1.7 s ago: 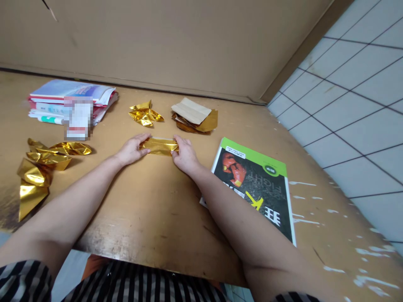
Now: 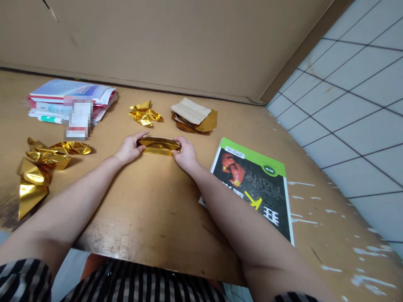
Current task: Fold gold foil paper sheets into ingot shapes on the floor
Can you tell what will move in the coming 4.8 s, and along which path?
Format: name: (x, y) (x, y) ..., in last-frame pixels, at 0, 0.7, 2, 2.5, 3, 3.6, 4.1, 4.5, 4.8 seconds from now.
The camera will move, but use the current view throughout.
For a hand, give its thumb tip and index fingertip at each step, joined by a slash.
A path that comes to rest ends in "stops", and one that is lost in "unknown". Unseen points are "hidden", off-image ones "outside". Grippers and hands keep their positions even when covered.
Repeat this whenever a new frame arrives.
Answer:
left hand: (143, 147)/(148, 133) (142, 147)/(147, 147) (166, 170)/(164, 147) (157, 163)/(154, 144) stops
right hand: (173, 151)/(168, 142) (174, 152)/(169, 151) (154, 162)/(154, 152) (155, 162)/(156, 156) (143, 163)/(144, 146) (146, 166)/(154, 147) (149, 166)/(160, 146) (151, 169)/(158, 146) (151, 170)/(158, 147)

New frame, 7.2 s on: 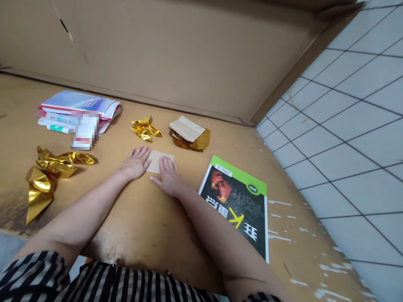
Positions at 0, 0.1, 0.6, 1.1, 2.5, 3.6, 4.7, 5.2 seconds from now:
left hand: (150, 159)/(150, 150) (148, 158)/(148, 149) (143, 156)/(145, 148) (139, 154)/(143, 148) (152, 183)/(159, 167) (156, 183)/(160, 164) (155, 181)/(152, 160) (152, 182)/(152, 161)
right hand: (147, 175)/(158, 158) (147, 174)/(159, 158) (148, 173)/(161, 158) (148, 172)/(162, 158) (141, 178)/(149, 160) (147, 174)/(155, 159) (150, 173)/(159, 159) (143, 176)/(151, 160)

